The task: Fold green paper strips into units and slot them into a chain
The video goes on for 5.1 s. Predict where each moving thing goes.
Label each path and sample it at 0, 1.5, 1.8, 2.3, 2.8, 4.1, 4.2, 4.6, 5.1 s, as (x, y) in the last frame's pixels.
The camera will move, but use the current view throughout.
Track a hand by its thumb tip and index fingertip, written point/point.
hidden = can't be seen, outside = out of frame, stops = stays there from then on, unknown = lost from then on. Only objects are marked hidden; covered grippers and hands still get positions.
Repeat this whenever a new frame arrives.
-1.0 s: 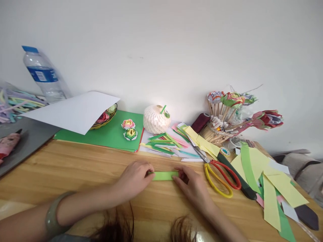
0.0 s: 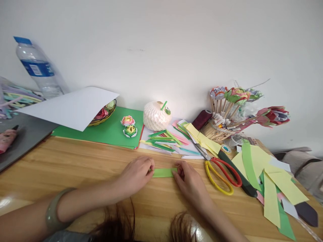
light green paper strip: (164, 173) (161, 173) (160, 174) (161, 173) (161, 172) (155, 169) (153, 168) (157, 170) (160, 164)
left hand: (149, 169)/(151, 173) (136, 188)/(151, 177) (138, 187)/(148, 179) (142, 189)/(148, 180) (141, 192)/(156, 182) (149, 171)/(144, 173) (148, 168)/(144, 171) (152, 167)/(152, 169) (153, 151)/(154, 151)
right hand: (175, 172)/(174, 166) (174, 171)/(175, 171) (173, 170)/(174, 171) (155, 211)/(152, 182) (165, 203)/(161, 174) (159, 172)/(157, 172) (156, 174)/(156, 172) (161, 170)/(160, 174) (168, 164)/(165, 169)

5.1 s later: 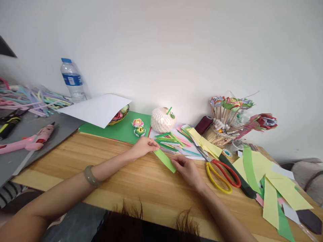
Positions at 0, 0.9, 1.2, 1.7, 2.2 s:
left hand: (159, 148)/(160, 149) (159, 167)/(161, 167) (157, 166)/(160, 165) (154, 168)/(160, 165) (154, 168)/(158, 164)
right hand: (172, 160)/(169, 165) (168, 169)/(162, 166) (168, 171)/(163, 169) (165, 172)/(164, 174) (166, 170)/(165, 174)

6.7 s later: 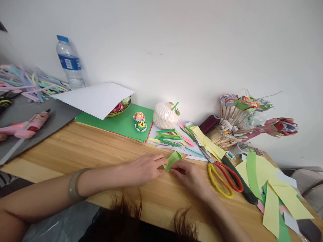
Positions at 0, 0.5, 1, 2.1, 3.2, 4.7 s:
light green paper strip: (173, 160) (172, 159) (173, 159) (168, 179) (167, 180) (166, 168)
left hand: (162, 172)/(163, 173) (161, 172)/(161, 172) (162, 172)/(164, 171) (160, 168)/(164, 166) (160, 169)/(161, 166) (157, 166)/(156, 166)
right hand: (172, 170)/(170, 173) (173, 167)/(171, 170) (172, 167)/(172, 170) (172, 164)/(172, 166) (169, 167)/(170, 172) (178, 168)/(177, 172)

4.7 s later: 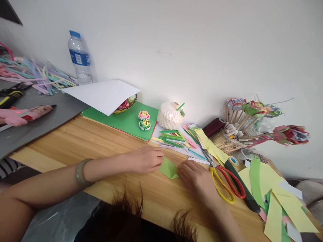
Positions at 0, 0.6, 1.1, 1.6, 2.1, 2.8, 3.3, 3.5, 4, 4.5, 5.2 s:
light green paper strip: (168, 168) (168, 161) (168, 160) (169, 159) (168, 161) (168, 160) (168, 160) (167, 161) (168, 161) (168, 161) (169, 168)
left hand: (159, 166)/(157, 165) (160, 162)/(156, 165) (161, 158)/(156, 161) (161, 158)/(158, 161) (161, 165)/(159, 164) (162, 160)/(160, 162) (162, 160)/(158, 160) (161, 160)/(158, 159) (167, 165)/(167, 165) (157, 164)/(158, 165) (169, 164)/(174, 164)
right hand: (180, 170)/(178, 173) (179, 171)/(177, 167) (177, 168)/(174, 167) (176, 168)/(175, 167) (177, 167)/(175, 171) (176, 165)/(176, 169) (176, 165)/(176, 168) (176, 166)/(177, 168) (179, 167)/(174, 168) (185, 174)/(174, 169) (180, 180)/(166, 176)

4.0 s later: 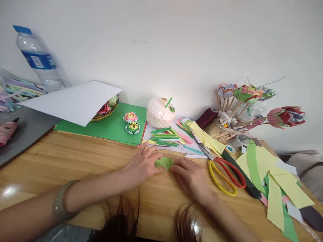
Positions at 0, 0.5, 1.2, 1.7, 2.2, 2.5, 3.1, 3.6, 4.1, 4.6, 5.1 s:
light green paper strip: (164, 163) (163, 165) (164, 173) (164, 168) (165, 169) (166, 169) (165, 166) (164, 166) (165, 166) (163, 164) (165, 166)
left hand: (163, 169)/(163, 168) (151, 171)/(152, 171) (164, 167)/(170, 166) (157, 168)/(156, 172) (158, 167)/(154, 170) (156, 165)/(156, 170) (155, 168)/(156, 171) (156, 166)/(157, 170) (155, 165)/(161, 164) (161, 169)/(162, 170) (159, 172)/(156, 173)
right hand: (175, 169)/(170, 171) (183, 176)/(171, 172) (177, 185)/(161, 184) (172, 176)/(166, 172) (175, 171)/(168, 168) (176, 171)/(173, 169) (175, 168)/(174, 171) (175, 166)/(175, 170) (175, 166)/(175, 168) (173, 179)/(163, 170) (176, 171)/(173, 172)

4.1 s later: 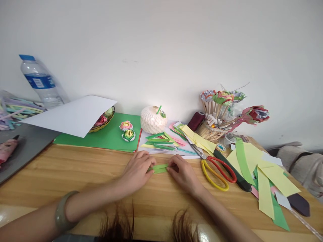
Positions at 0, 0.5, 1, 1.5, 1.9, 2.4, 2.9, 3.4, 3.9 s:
left hand: (151, 169)/(156, 167) (157, 172)/(158, 173) (155, 175)/(152, 176) (151, 164)/(151, 169) (149, 164)/(151, 165) (152, 168)/(155, 169) (156, 167)/(156, 170) (152, 163)/(153, 169) (149, 161)/(153, 167)
right hand: (170, 168)/(170, 169) (168, 179)/(159, 172) (170, 172)/(168, 174) (168, 163)/(168, 167) (168, 163)/(168, 163) (163, 169)/(164, 171) (163, 168)/(164, 172) (172, 164)/(168, 167) (175, 163)/(170, 167)

